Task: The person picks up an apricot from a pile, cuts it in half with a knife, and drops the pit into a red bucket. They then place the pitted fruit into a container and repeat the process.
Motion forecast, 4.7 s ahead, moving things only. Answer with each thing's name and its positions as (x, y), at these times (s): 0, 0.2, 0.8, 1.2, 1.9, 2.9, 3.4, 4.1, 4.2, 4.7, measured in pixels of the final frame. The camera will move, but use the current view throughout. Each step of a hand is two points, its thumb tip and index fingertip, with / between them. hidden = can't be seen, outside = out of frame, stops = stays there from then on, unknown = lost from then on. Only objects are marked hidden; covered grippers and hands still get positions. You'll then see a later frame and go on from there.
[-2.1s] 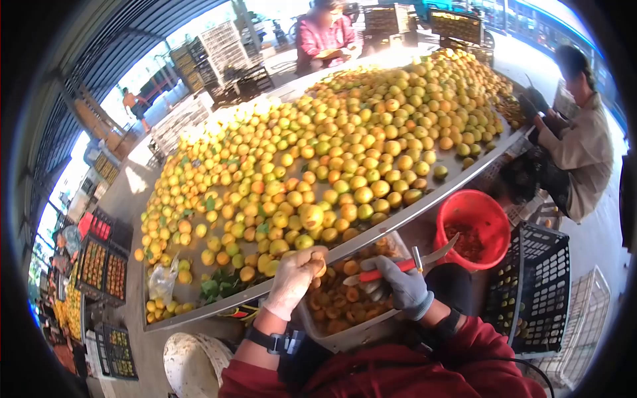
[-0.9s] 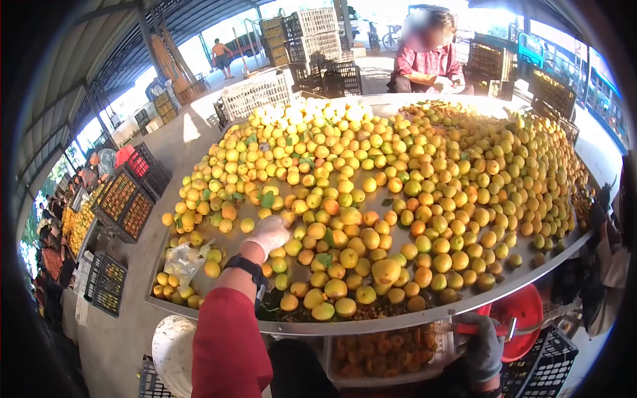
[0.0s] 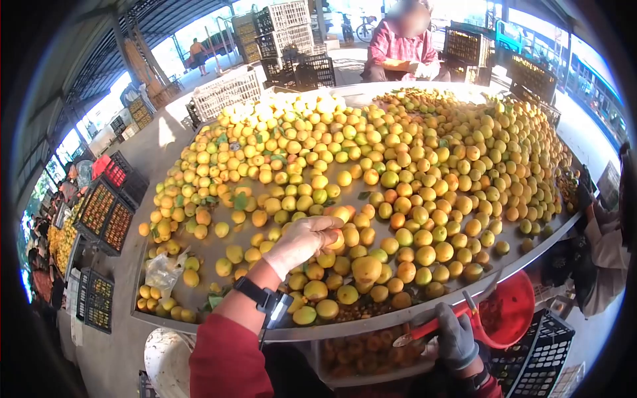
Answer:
red-handled curved knife: (464, 307) (447, 320) (369, 354) (353, 352) (341, 345) (349, 367) (339, 367) (337, 358) (336, 359) (345, 353)
orange blushed apricot: (333, 239) (318, 272) (327, 347) (321, 348) (315, 346) (288, 330) (286, 329) (300, 327) (301, 328) (316, 337)
left hand: (337, 236)/(339, 229) (313, 279)/(318, 250) (326, 362)/(323, 325) (325, 363)/(318, 330) (323, 354)/(313, 328) (284, 340)/(278, 312) (287, 337)/(281, 310) (295, 332)/(300, 311) (296, 333)/(303, 315) (308, 339)/(314, 326)
right hand: (442, 310)/(424, 319) (433, 323)/(410, 330) (364, 370)/(355, 367) (344, 367)/(342, 368) (336, 356)/(352, 352) (358, 382)/(350, 354) (347, 378)/(341, 348) (338, 371)/(343, 340) (337, 371)/(344, 339) (346, 367)/(351, 338)

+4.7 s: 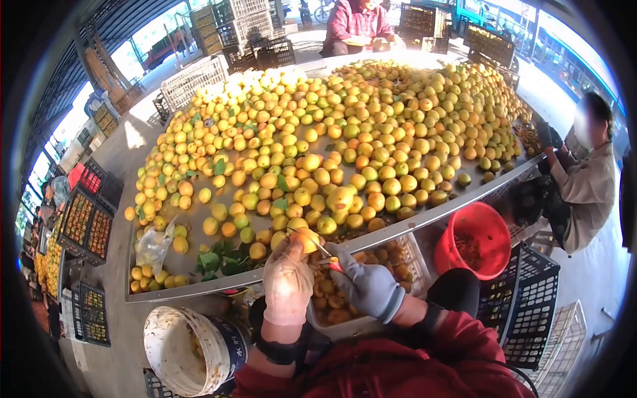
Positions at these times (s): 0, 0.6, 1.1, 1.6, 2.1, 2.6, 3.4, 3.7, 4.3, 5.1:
red-handled curved knife: (333, 263) (340, 260) (338, 264) (336, 262) (333, 265) (336, 259) (357, 245) (364, 246) (373, 250) (388, 244)
orange blushed apricot: (304, 241) (311, 239) (311, 245) (315, 246) (315, 249) (312, 248) (342, 263) (340, 262) (342, 273) (370, 266)
left hand: (297, 243)/(301, 232) (301, 239)/(308, 229) (299, 243)/(309, 234) (307, 247)/(314, 239) (299, 246)/(313, 241) (294, 246)/(306, 240) (336, 264)/(337, 245) (348, 274)/(336, 245) (347, 284)/(342, 259) (354, 273)/(351, 254)
right hand: (337, 279)/(335, 245) (339, 277)/(340, 246) (337, 276)/(342, 251) (334, 273)/(341, 259) (332, 273)/(328, 286) (336, 269)/(348, 264) (354, 249)/(344, 259) (351, 258)/(346, 255) (360, 262)/(349, 267) (382, 250)/(366, 261)

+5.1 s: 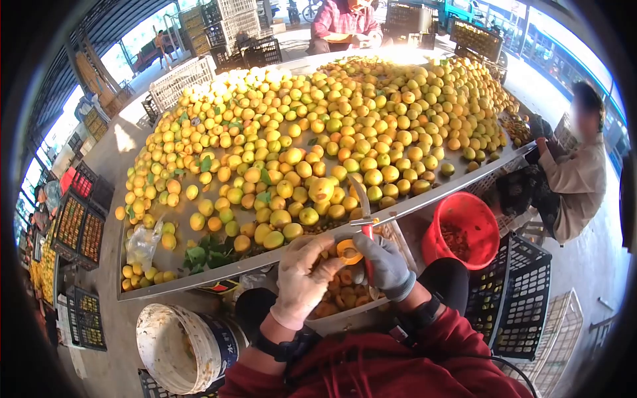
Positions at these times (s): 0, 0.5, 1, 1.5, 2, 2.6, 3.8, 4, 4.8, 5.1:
red-handled curved knife: (366, 229) (355, 237) (355, 240) (383, 220) (371, 246) (369, 251) (381, 242) (376, 246) (375, 251) (436, 218)
orange blushed apricot: (348, 252) (335, 259) (307, 255) (303, 257) (303, 259) (297, 258) (309, 262) hidden hidden hidden
left hand: (333, 260)/(329, 240) (342, 270)/(332, 243) (314, 264)/(308, 246) (306, 268)/(299, 239) (305, 268)/(302, 240) (293, 257)/(292, 242) (305, 253)/(311, 246) (341, 267)/(339, 256) (364, 282)/(352, 273) (351, 277)/(349, 268)
right hand: (359, 235)/(344, 247) (346, 244)/(333, 249) (343, 247)/(330, 252) (353, 225)/(347, 233) (332, 249)/(329, 239) (329, 255)/(324, 241) (363, 236)/(347, 249) (359, 251)/(345, 256) (360, 265)/(344, 253) (428, 220)/(409, 221)

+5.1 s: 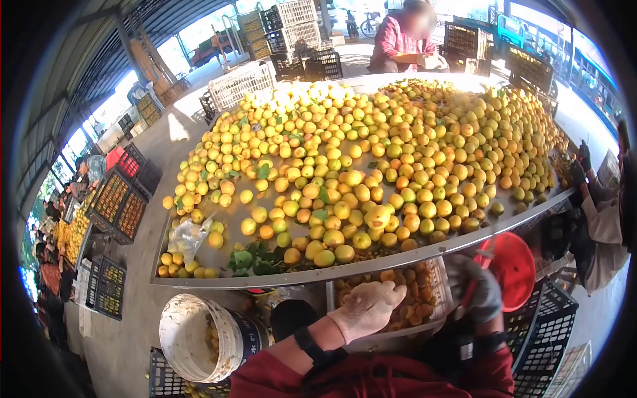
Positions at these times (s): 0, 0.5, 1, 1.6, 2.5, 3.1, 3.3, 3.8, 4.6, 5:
red-handled curved knife: (481, 261) (533, 245) (482, 234) (383, 261) (349, 271) (349, 268) (349, 265) (345, 254) (365, 262) (352, 270)
yellow apricot: (341, 210) (341, 210) (339, 202) (325, 259) (326, 277) (325, 272) (325, 269) (327, 258) (305, 247) (301, 249)
left hand: (394, 306)/(393, 298) (346, 223)/(346, 213) (343, 205)/(336, 197) (323, 274)/(328, 244) (341, 291)/(333, 261) (340, 283)/(330, 254) (341, 280)/(330, 250) (341, 266)/(337, 250) (297, 256)/(296, 235) (305, 263)/(295, 234)
right hand: (474, 261)/(456, 259) (526, 236)/(522, 231) (474, 236)/(469, 234) (385, 272)/(374, 266) (342, 283)/(348, 289) (339, 278)/(352, 276) (339, 274)/(354, 274) (342, 262)/(359, 257) (374, 275)/(362, 246) (360, 284)/(349, 251)

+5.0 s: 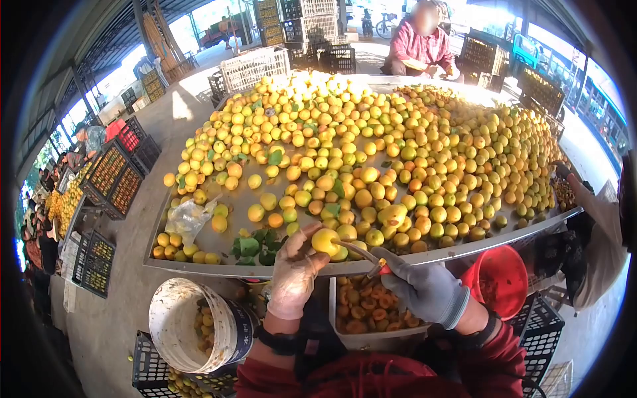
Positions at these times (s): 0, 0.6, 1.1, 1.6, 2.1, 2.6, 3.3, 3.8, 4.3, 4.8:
red-handled curved knife: (382, 267) (367, 271) (366, 273) (364, 275) (366, 268) (368, 267) (360, 267) (362, 269) (357, 275) (361, 276)
yellow apricot: (325, 242) (318, 241) (332, 248) (343, 251) (351, 244) (353, 247) (347, 248) (348, 250) (346, 257) (347, 258)
left hand: (329, 257)/(321, 225) (320, 247)/(313, 224) (335, 253)/(331, 234) (341, 248)/(345, 238) (350, 245)/(350, 230) (358, 249)/(356, 236) (349, 247)/(355, 236) (350, 250)/(354, 240) (344, 253)/(347, 247) (346, 254)/(348, 249)
right hand: (389, 282)/(381, 247) (370, 287)/(370, 253) (365, 286)/(376, 271) (357, 287)/(371, 282) (362, 278)/(374, 274) (362, 276)/(376, 273) (354, 276)/(366, 272) (356, 280)/(370, 275) (348, 287)/(353, 283) (351, 288)/(352, 295)

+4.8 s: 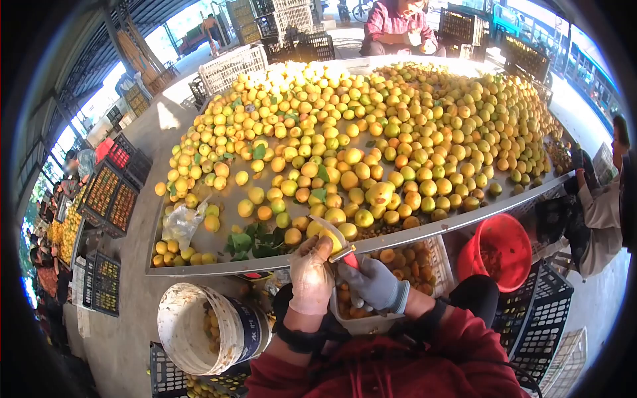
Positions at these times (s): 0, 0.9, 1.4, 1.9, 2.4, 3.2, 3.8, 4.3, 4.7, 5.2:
red-handled curved knife: (348, 258) (374, 234) (379, 235) (376, 241) (383, 242) (375, 245) (371, 256) (366, 258) (363, 259) (355, 259)
yellow apricot: (331, 241) (354, 252) (356, 254) (365, 253) (371, 260) (357, 259) (311, 240) (308, 236) (304, 236) (302, 235)
left hand: (329, 237)/(331, 231) (361, 262)/(359, 235) (367, 268)/(351, 235) (377, 280)/(369, 243) (369, 281)/(367, 246) (366, 273)/(362, 240) (317, 254)/(306, 221) (309, 247)/(299, 220) (305, 247)/(295, 221) (302, 245)/(295, 221)
right hand: (339, 270)/(342, 278) (372, 237)/(356, 250) (363, 243)/(361, 249) (354, 260)/(352, 251) (361, 262)/(360, 252) (362, 257)/(361, 257) (376, 274)/(368, 257) (368, 277)/(369, 249) (370, 273)/(365, 242) (361, 276)/(357, 242)

